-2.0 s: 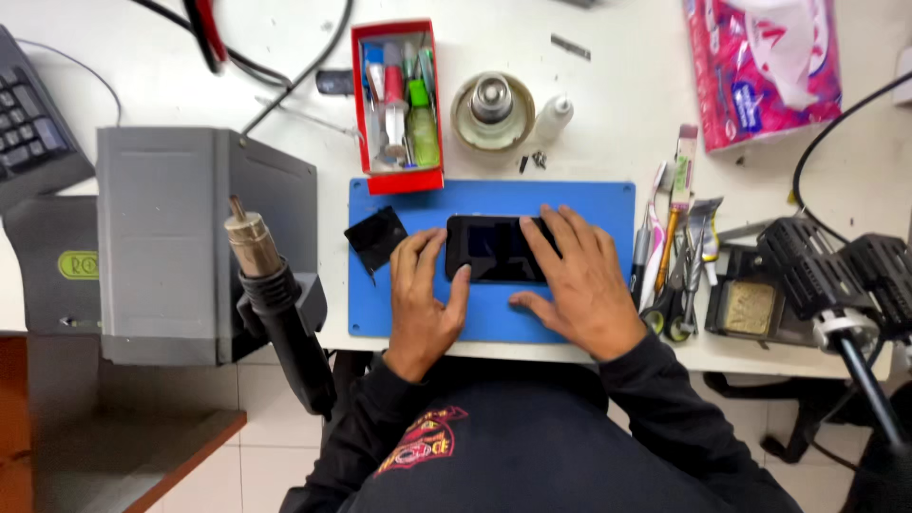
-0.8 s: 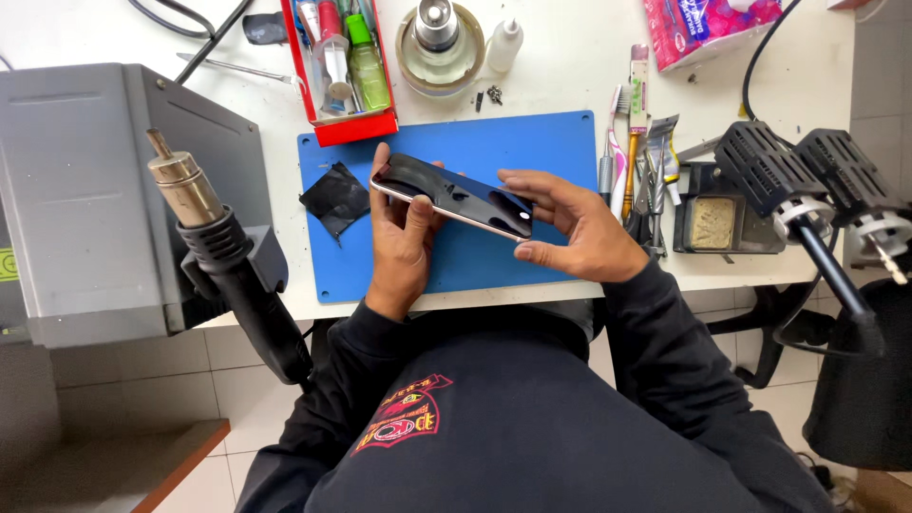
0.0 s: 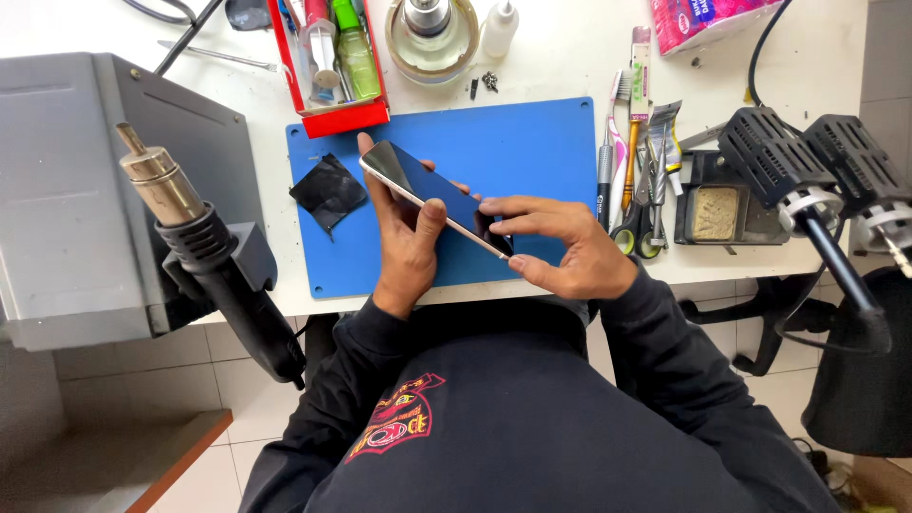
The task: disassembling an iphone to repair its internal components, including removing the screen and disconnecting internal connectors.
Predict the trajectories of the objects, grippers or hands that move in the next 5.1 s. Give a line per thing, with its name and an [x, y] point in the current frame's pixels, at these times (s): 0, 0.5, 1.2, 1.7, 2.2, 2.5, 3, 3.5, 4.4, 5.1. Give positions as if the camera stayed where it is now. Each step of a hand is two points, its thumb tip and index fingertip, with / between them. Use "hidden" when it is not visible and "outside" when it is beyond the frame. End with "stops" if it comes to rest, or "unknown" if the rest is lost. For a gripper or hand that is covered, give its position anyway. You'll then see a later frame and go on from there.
iPhone with black screen: [439, 200] [448, 205] [453, 216] [446, 207] [434, 194] [434, 198] [435, 199] [440, 207] [434, 201] [446, 214]
left hand: [435, 201]/[362, 140] [464, 212]/[383, 134] [470, 222]/[398, 138] [464, 216]/[391, 130] [450, 211]/[375, 122] [452, 210]/[375, 125] [447, 211]/[375, 123] [441, 211]/[387, 125] [413, 205]/[365, 138] [353, 202]/[412, 154]
right hand: [507, 262]/[493, 230] [515, 273]/[498, 246] [509, 287]/[488, 252] [493, 277]/[475, 231] [481, 258]/[463, 219] [480, 260]/[458, 223] [465, 247]/[444, 209] [443, 217]/[419, 178] [486, 268]/[477, 202] [497, 259]/[485, 195]

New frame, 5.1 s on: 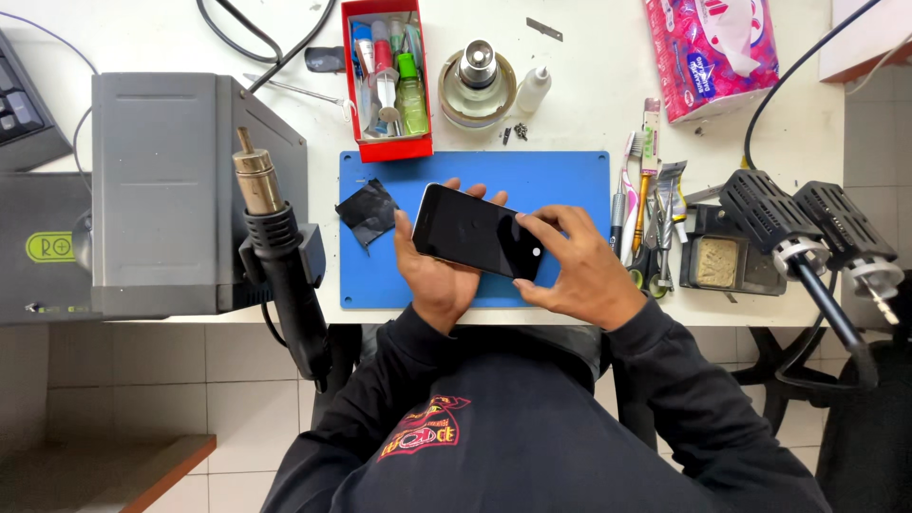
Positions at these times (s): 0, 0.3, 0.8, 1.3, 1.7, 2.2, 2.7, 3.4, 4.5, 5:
iPhone with black screen: [479, 232] [477, 235] [477, 230] [523, 223] [528, 219] [529, 221] [526, 223] [522, 222] [513, 217] [510, 220]
left hand: [399, 214]/[455, 177] [408, 215]/[456, 181] [405, 225]/[443, 174] [493, 236]/[510, 221] [506, 230]/[524, 212] [507, 230]/[528, 213] [505, 233]/[527, 217] [489, 234]/[519, 221] [484, 226]/[512, 214] [482, 227]/[511, 213]
right hand: [521, 279]/[515, 218] [517, 276]/[512, 216] [519, 273]/[538, 191] [567, 203]/[569, 170] [586, 200]/[572, 173] [591, 200]/[574, 174] [578, 205]/[567, 185] [555, 210]/[565, 192] [541, 204]/[545, 169] [501, 227]/[558, 155]

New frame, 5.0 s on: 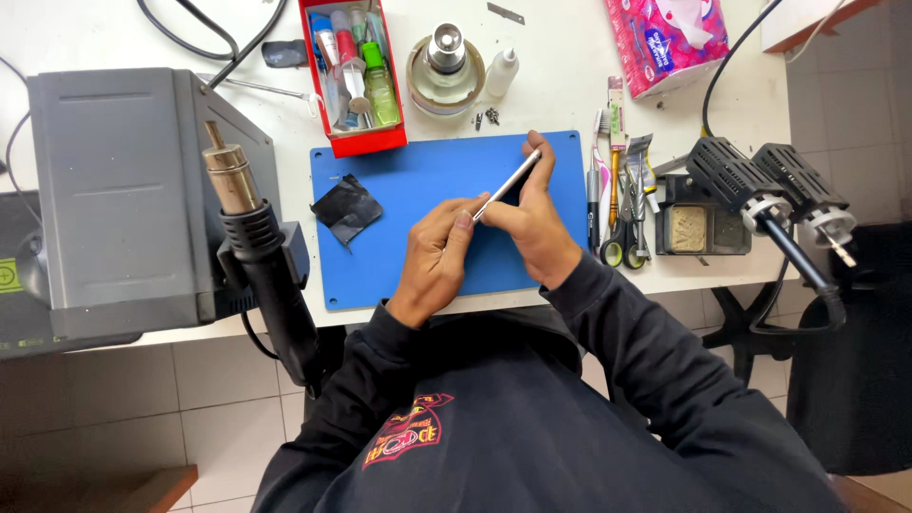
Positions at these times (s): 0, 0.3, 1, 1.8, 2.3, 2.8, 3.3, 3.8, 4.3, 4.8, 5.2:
iPhone with black screen: [489, 204] [488, 193] [484, 189] [472, 191] [465, 202] [493, 210] [543, 199] [551, 194] [547, 198] [528, 197] [480, 211]
flat metal pry tool with green and white label: [616, 111] [616, 111] [616, 111] [616, 111] [616, 111] [616, 111] [616, 111] [616, 111] [622, 103] [669, 101] [600, 192]
left hand: [463, 213]/[490, 196] [458, 201]/[483, 195] [471, 202]/[381, 160] [496, 191]/[398, 133] [474, 190]/[396, 142] [490, 182]/[432, 170] [530, 167]/[483, 131] [539, 170]/[500, 130] [532, 178]/[500, 140] [507, 182]/[477, 146] [466, 205]/[424, 189]
right hand: [480, 212]/[529, 137] [492, 205]/[536, 134] [530, 206]/[537, 190] [544, 223]/[531, 214] [541, 224]/[529, 217] [599, 153]/[596, 152] [610, 147]/[618, 132] [606, 147]/[624, 127] [624, 133]/[630, 123] [643, 108]/[641, 115] [558, 197]/[564, 189]

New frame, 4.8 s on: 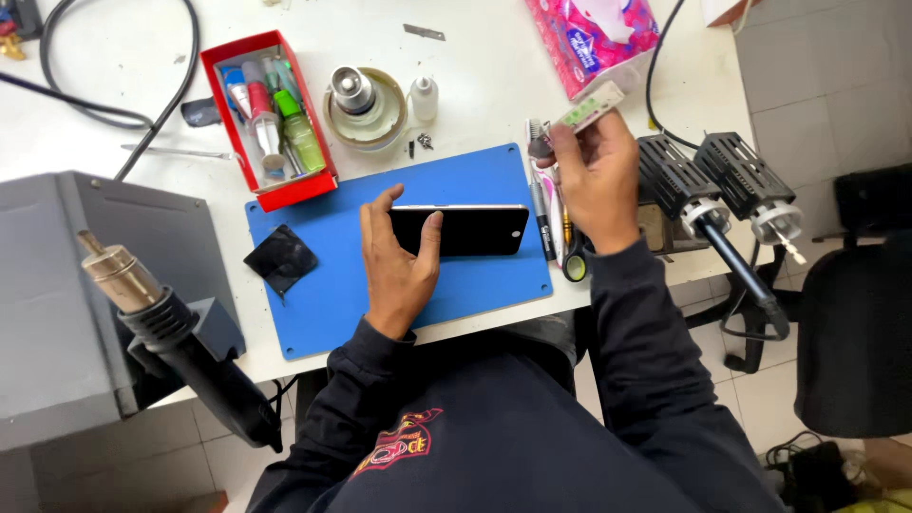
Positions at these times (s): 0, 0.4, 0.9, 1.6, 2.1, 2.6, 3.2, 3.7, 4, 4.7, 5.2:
iPhone with black screen: [457, 229] [411, 250] [405, 248] [403, 249] [399, 252] [401, 255] [399, 257] [397, 256] [397, 255] [400, 255] [403, 259]
flat metal pry tool with green and white label: [584, 113] [524, 218] [516, 218] [499, 211] [474, 244] [464, 210] [441, 256] [401, 226] [389, 243] [363, 244] [379, 206]
left hand: [434, 217]/[397, 186] [395, 246]/[351, 235] [388, 237]/[346, 229] [389, 242]/[345, 235] [388, 242]/[347, 235] [390, 247]/[349, 235] [389, 251]/[343, 231] [387, 250]/[329, 220] [385, 248]/[336, 220] [381, 251]/[337, 217] [392, 253]/[350, 222]
right hand: [557, 125]/[559, 130] [485, 227]/[489, 219] [474, 223]/[475, 218] [458, 221]/[458, 224] [430, 235]/[428, 233] [431, 226]/[427, 232] [401, 249]/[392, 249] [374, 239]/[373, 245] [368, 245]/[364, 247] [348, 244]/[336, 247] [362, 235]/[352, 241]

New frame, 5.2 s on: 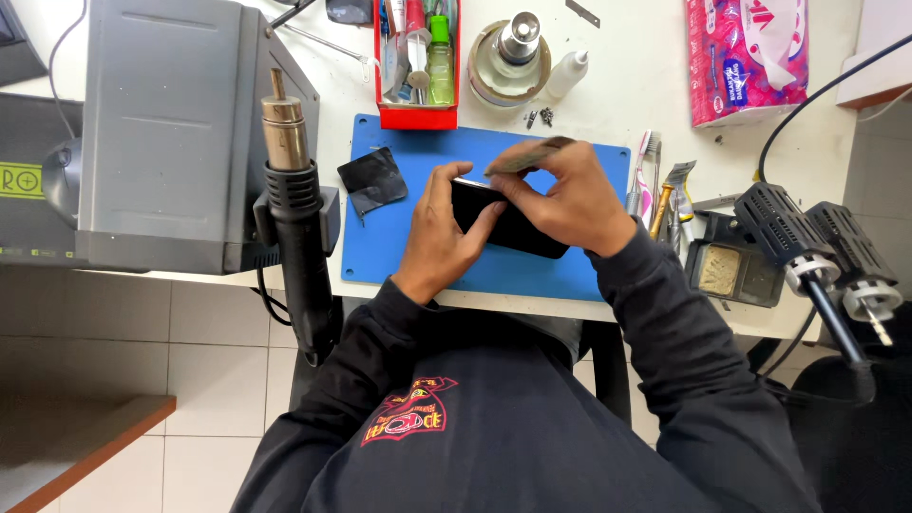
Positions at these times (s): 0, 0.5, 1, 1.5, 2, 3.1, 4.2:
iPhone with black screen: [510, 218] [509, 216] [488, 215] [491, 199] [487, 192] [502, 196] [506, 219]
flat metal pry tool with green and white label: [529, 155] [594, 225] [561, 190] [547, 182] stops
left hand: [502, 208]/[472, 164] [495, 194]/[463, 160] [458, 180]/[440, 157] [449, 171]/[439, 143] [477, 199]/[434, 128] [448, 192]/[430, 143] [480, 240]/[441, 190]
right hand: [496, 178]/[487, 180] [614, 203]/[592, 217] [579, 214]/[594, 170] [518, 258]/[520, 187] [518, 253]/[518, 190] [543, 233]/[541, 194] [520, 254]/[529, 213]

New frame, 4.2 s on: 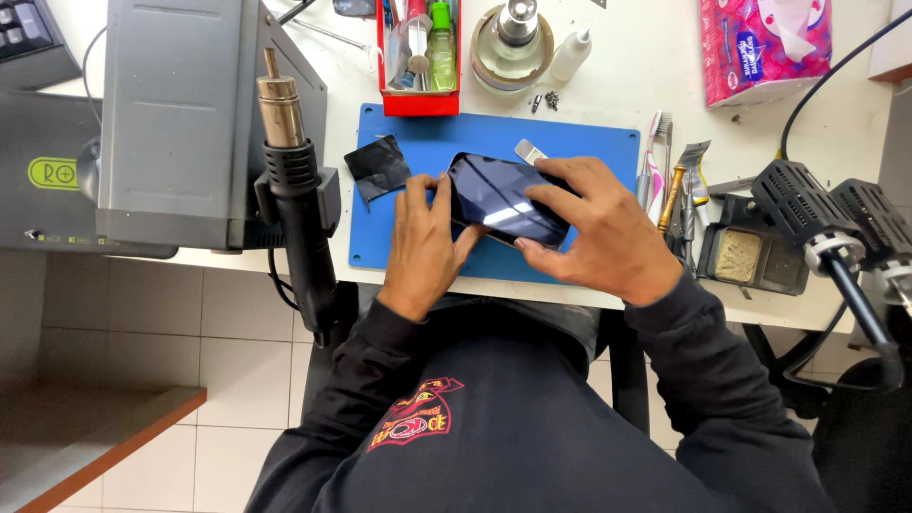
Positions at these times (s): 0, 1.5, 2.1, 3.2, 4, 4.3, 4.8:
flat metal pry tool with green and white label: [539, 158] [539, 158] [549, 171] [578, 159] stops
left hand: [484, 226]/[446, 177] [452, 195]/[452, 174] [455, 196]/[449, 175] [454, 195]/[453, 172] [455, 188]/[451, 173] [453, 188]/[450, 192] [451, 182]/[447, 207]
right hand: [521, 237]/[529, 195] [536, 248]/[551, 196] [559, 182]/[569, 168] [482, 177]/[481, 176] [478, 178]/[483, 178] stops

